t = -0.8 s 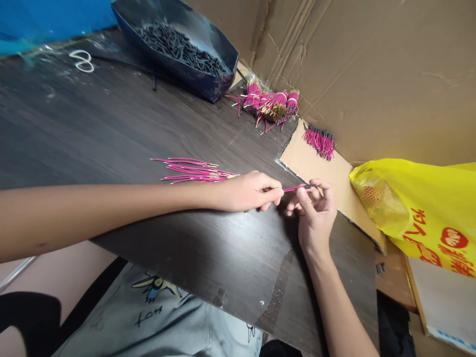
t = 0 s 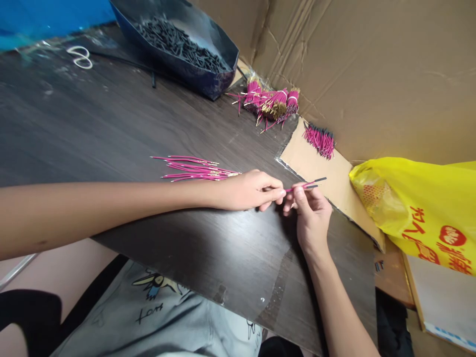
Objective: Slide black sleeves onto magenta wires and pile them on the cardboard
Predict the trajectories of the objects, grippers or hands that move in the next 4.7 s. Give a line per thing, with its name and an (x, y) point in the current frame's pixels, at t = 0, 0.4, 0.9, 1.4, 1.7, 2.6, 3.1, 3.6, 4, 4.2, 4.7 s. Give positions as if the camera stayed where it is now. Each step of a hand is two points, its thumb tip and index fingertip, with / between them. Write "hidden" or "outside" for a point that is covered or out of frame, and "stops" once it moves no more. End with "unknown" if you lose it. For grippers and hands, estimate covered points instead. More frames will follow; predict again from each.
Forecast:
pair of magenta wires with black sleeves: (300, 186) (298, 188) (299, 188) (324, 166) (328, 150) hidden hidden hidden hidden hidden hidden
left hand: (286, 197)/(275, 208) (287, 201)/(277, 210) (287, 198)/(276, 211) (282, 200)/(272, 211) (279, 205)/(263, 209) (275, 276)/(262, 261) (279, 250)/(262, 239) (267, 167)/(267, 164) (255, 151)/(249, 156) (254, 146)/(246, 156) (246, 95)/(240, 140)
right hand: (296, 188)/(291, 189) (296, 187)/(291, 193) (294, 188)/(289, 194) (317, 168)/(316, 176) (331, 150)/(330, 155) (224, 181)/(223, 174) (225, 177)/(221, 179) unknown

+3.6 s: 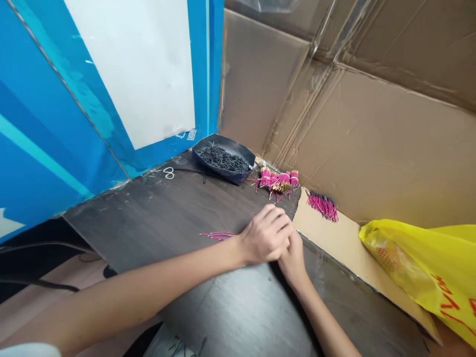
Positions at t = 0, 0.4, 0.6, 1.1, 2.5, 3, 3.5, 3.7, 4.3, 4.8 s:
small bunch of magenta wires: hidden hidden hidden (268, 201) (268, 218) (276, 206) (304, 264) (298, 269) (296, 277) (297, 279)
short black sleeve: hidden hidden hidden hidden hidden (289, 276) (320, 274) (315, 278) (303, 283) (305, 284)
left hand: (289, 238)/(288, 234) (276, 221)/(271, 223) (275, 216)/(268, 222) (268, 187)/(265, 213) (277, 201)/(271, 219) (277, 205)/(273, 216) (302, 265)/(296, 272) (295, 263)/(289, 274) (293, 267)/(286, 277) (291, 267)/(285, 275)

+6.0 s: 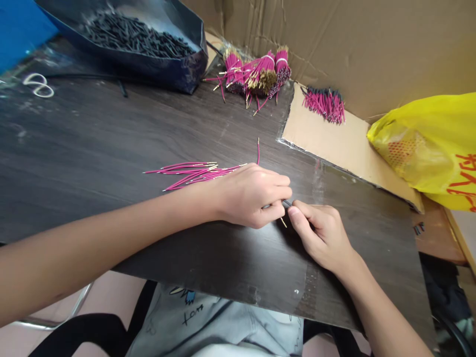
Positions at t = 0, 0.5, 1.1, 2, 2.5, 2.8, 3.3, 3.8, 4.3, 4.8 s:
small bunch of magenta wires: (282, 212) (283, 216) (281, 220) (284, 222) (288, 220) (289, 219) (287, 213) (273, 224) stops
left hand: (277, 198)/(266, 206) (279, 199)/(280, 205) (283, 203)/(296, 202) (283, 205)/(300, 203) (285, 202)/(303, 199) (284, 200)/(301, 198) (284, 200)/(295, 193) (284, 200)/(292, 197) stops
right hand: (288, 212)/(301, 233) (289, 210)/(296, 229) (291, 208)/(301, 231) (290, 208)/(300, 230) (292, 206)/(304, 229) (293, 205)/(302, 226) (288, 208)/(305, 227) (287, 209)/(297, 225) stops

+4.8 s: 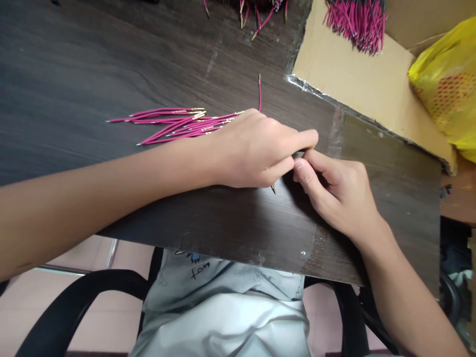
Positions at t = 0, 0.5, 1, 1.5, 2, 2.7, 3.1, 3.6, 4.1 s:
small bunch of magenta wires: (274, 187) (273, 188) (271, 187) (273, 186) (273, 188) (277, 177) (283, 155) (285, 157) (276, 148)
short black sleeve: (299, 155) (298, 154) (301, 148) (301, 147) (302, 151) (303, 147) (293, 118) (290, 117) (287, 116)
short black sleeve: hidden hidden hidden hidden hidden hidden (299, 166) (300, 168) (298, 153)
left hand: (288, 156)/(298, 157) (286, 155)/(293, 157) (285, 151)/(300, 151) (283, 150)/(312, 142) (281, 153)/(319, 141) (283, 139)/(316, 125) (280, 116)/(300, 94) (281, 121)/(295, 104) (276, 111)/(287, 96)
right hand: (295, 166)/(303, 186) (294, 165)/(302, 185) (313, 153)/(308, 174) (314, 148)/(309, 156) (310, 151)/(310, 163) (310, 151)/(309, 152) (298, 171)/(305, 164) (295, 175)/(300, 172) (302, 163)/(293, 157)

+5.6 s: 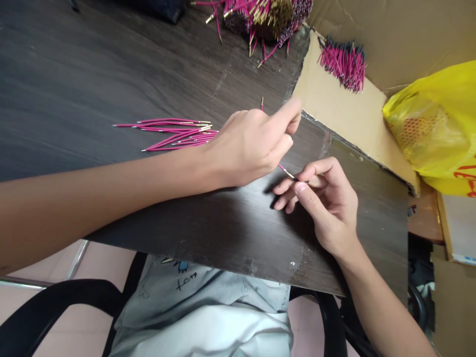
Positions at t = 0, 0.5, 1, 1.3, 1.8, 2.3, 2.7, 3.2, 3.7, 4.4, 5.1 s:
short black sleeve: (297, 179) (298, 180) (298, 177) (299, 177) (301, 176) (301, 180) (306, 180) (300, 187) (293, 190) (289, 188) (285, 195)
left hand: (283, 136)/(291, 132) (281, 137)/(292, 135) (278, 135)/(285, 136) (281, 137)/(286, 138) (280, 135)/(287, 135) (281, 136)/(292, 133) (282, 136)/(296, 132) (287, 141)/(298, 145) (288, 145)/(295, 151) (289, 151)/(297, 155) (291, 170)/(285, 166)
right hand: (296, 187)/(302, 185) (298, 182)/(304, 185) (300, 182)/(303, 187) (301, 177)/(303, 180) (304, 177)/(305, 179) (300, 182)/(301, 182) (312, 182)/(296, 180) (304, 194)/(289, 180) (297, 200)/(282, 181) (292, 198)/(277, 183) (286, 201)/(275, 195)

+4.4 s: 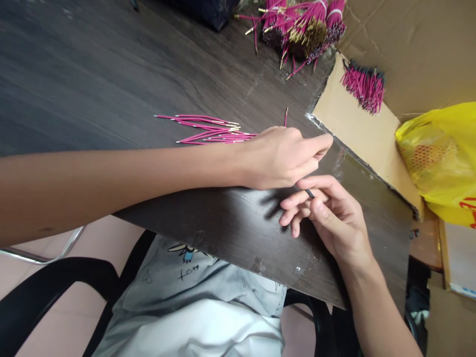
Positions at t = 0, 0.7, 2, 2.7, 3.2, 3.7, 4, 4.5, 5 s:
small bunch of magenta wires: hidden hidden hidden (301, 182) (301, 181) (297, 182) (296, 187) (308, 180) (321, 173)
short black sleeve: (309, 193) (304, 199) (306, 195) (306, 187) (310, 185) (306, 185) (305, 191) (322, 180) (329, 171)
left hand: (309, 160)/(314, 164) (307, 178)/(300, 173) (318, 168)/(329, 159) (313, 157)/(314, 163) (313, 159)/(311, 165) (307, 160)/(306, 165) (312, 164)/(310, 170) (308, 164)/(321, 161) (322, 171)/(344, 161)
right hand: (310, 203)/(300, 187) (304, 205)/(296, 198) (308, 202)/(304, 193) (304, 196)/(303, 182) (306, 196)/(306, 181) (305, 195)/(303, 180) (306, 202)/(307, 187) (324, 186)/(324, 181) (335, 172)/(335, 171)

